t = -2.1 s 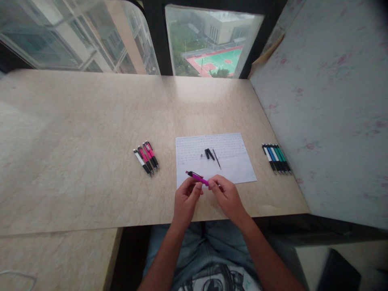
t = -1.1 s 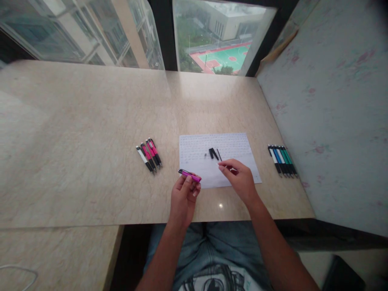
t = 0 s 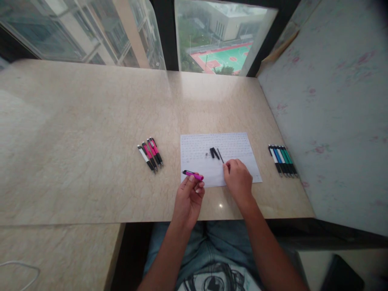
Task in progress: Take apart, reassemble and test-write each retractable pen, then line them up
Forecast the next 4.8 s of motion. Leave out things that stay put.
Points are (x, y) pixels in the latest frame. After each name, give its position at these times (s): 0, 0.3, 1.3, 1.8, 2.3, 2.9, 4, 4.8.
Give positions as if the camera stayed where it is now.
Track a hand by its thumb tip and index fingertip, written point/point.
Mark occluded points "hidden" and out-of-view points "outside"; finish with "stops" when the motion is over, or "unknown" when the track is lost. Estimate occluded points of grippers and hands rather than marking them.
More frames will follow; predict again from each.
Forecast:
thin ink refill: (221, 158) (222, 158) (215, 180) (212, 181) (210, 181) (208, 177) (211, 174) (208, 175)
right hand: (226, 165)/(226, 168) (228, 165)/(229, 167) (230, 186)/(226, 187) (229, 186)/(225, 187) (222, 178)/(217, 173) (222, 157)/(215, 154) (220, 176)/(223, 175) (226, 158)/(225, 158)

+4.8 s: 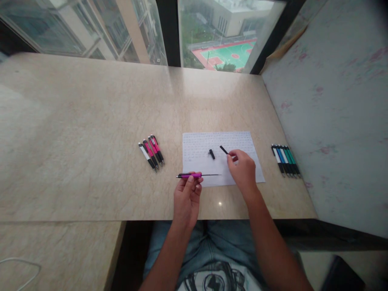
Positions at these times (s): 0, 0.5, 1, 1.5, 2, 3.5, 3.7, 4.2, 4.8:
purple retractable pen: (191, 175) (188, 175) (197, 177) stops
black inner pen tube: (224, 150) (229, 173) (216, 178) (214, 179) (213, 179) (214, 181) (213, 181) (215, 181) (211, 180)
left hand: (194, 177)/(193, 175) (191, 176)/(190, 174) (201, 180)/(200, 176) (201, 180)/(199, 178) (200, 180)/(199, 179) (201, 181)/(200, 179) (201, 181)/(200, 179) (202, 180)/(201, 178) (198, 180)/(198, 177)
right hand: (228, 157)/(227, 157) (237, 175)/(236, 173) (222, 182)/(221, 180) (220, 181)/(219, 182) (220, 182)/(222, 186) (219, 181)/(220, 186) (219, 181)/(221, 187) (219, 181)/(220, 186) (213, 183)/(218, 188)

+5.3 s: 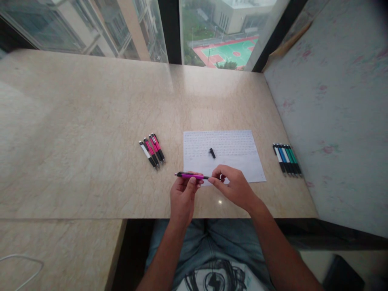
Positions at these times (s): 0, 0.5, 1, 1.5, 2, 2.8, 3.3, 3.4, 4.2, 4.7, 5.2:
purple retractable pen: (194, 175) (192, 177) (186, 173) (190, 174) (197, 175) (193, 175) (197, 175) (200, 176) (201, 177) (200, 178) (206, 177)
black rubber pen grip: (213, 153) (213, 153) (215, 151) (223, 173) (220, 176) (206, 174) (210, 175) (213, 176) (215, 179) (214, 179) (220, 177)
silver pen tip cone: (209, 152) (209, 152) (209, 152) (209, 152) (209, 152) (210, 153) (224, 175) (222, 176) (221, 180) stops
left hand: (196, 178)/(195, 176) (193, 178)/(193, 176) (186, 175)/(186, 173) (191, 176)/(189, 174) (197, 177)/(195, 174) (192, 176)/(190, 174) (197, 177)/(195, 174) (199, 178)/(197, 175) (201, 179)/(200, 176) (200, 179)/(199, 176) (209, 183)/(207, 180)
right hand: (209, 179)/(214, 182) (215, 168)/(214, 181) (218, 154)/(218, 154) (228, 176)/(227, 174) (225, 179)/(223, 176) (212, 154)/(209, 156) (226, 176)/(225, 176) (224, 177)/(222, 177) (222, 181)/(222, 183) (222, 178)/(222, 188) (208, 186)/(208, 186)

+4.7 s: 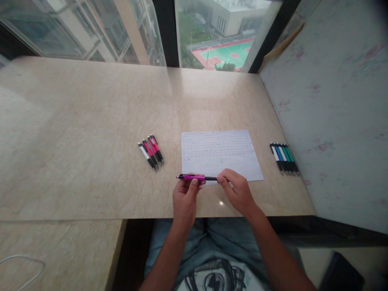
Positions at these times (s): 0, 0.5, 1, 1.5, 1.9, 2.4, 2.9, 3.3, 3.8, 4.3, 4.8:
purple retractable pen: (198, 178) (203, 177) (232, 165) (236, 166) (230, 164) (204, 159) (200, 156) (202, 160) (202, 160) (202, 160) (210, 154)
black rubber pen grip: (211, 179) (217, 176) (222, 174) (226, 175) (221, 173) (194, 161) (192, 154) hidden hidden hidden (201, 152)
silver pen tip cone: (218, 180) (217, 180) (216, 180) (220, 181) (216, 178) (188, 162) (188, 152) (190, 160) (190, 160) (191, 159) (196, 152)
left hand: (198, 179)/(197, 176) (207, 182)/(204, 180) (189, 181)/(193, 176) (189, 181)/(193, 176) (190, 182)/(194, 177) stops
right hand: (220, 178)/(220, 187) (206, 185)/(206, 185) (229, 169)/(245, 147) (230, 170)/(249, 148) (226, 168)/(240, 146) (207, 153)/(201, 151) (197, 154)/(194, 156) (194, 155)/(198, 165) (195, 155)/(199, 165) (196, 154)/(200, 165) (208, 148)/(205, 155)

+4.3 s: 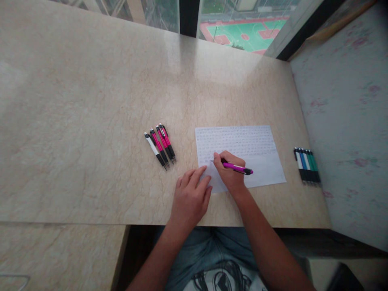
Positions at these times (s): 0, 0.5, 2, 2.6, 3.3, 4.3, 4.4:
purple retractable pen: (235, 167) (247, 162) (253, 181) (259, 172) (292, 160) (301, 165) (301, 165)
black rubber pen grip: hidden (228, 155) (248, 199) (257, 188) hidden (306, 176) (306, 176)
silver pen tip cone: (213, 161) (221, 153) (244, 210) (255, 195) hidden (309, 184) (309, 184)
left hand: (209, 188)/(211, 179) (208, 188)/(211, 179) (240, 199)/(235, 193) (237, 196)/(233, 187) (235, 196)/(235, 192) (231, 197)/(234, 195) (219, 196)/(222, 194)
right hand: (216, 154)/(218, 166) (234, 150)/(227, 156) (245, 184)/(256, 155) (256, 178)/(249, 168) (293, 165)/(292, 163) (246, 194)/(241, 193) (239, 193)/(234, 193)

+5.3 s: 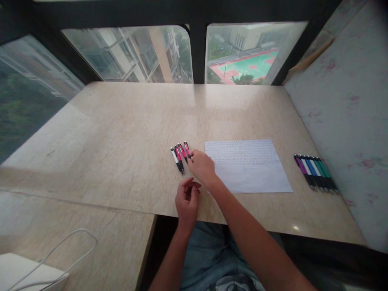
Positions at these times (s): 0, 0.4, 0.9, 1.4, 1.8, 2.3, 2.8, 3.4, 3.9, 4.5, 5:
pink retractable pen: (189, 152) (214, 191) (220, 185) (222, 186) (219, 184) (216, 182) (214, 181) (215, 182) (213, 181) (214, 181) (222, 184)
silver pen tip cone: hidden hidden hidden (246, 189) (243, 186) (244, 182) (239, 165) (235, 164) stops
black rubber pen grip: (214, 180) (229, 192) (232, 186) (235, 187) (233, 185) (229, 182) (228, 181) (230, 182) (249, 177) (238, 165) (240, 165)
left hand: (195, 186)/(193, 180) (221, 191)/(222, 189) (226, 186)/(225, 185) (228, 186)/(227, 185) (226, 185)/(226, 184) (222, 183)/(222, 181) (220, 182)/(220, 180) (222, 183)/(221, 181) (220, 182)/(218, 180) (222, 182)/(220, 180) (227, 186)/(226, 183)
right hand: (190, 159)/(191, 157) (232, 195)/(228, 191) (243, 185)/(243, 197) (241, 191)/(240, 184) (240, 190)/(240, 181) (245, 186)/(242, 184) (243, 167)/(239, 167) (239, 173)/(234, 179) (251, 180)/(250, 177) (243, 164)/(240, 165) (239, 186)/(238, 196)

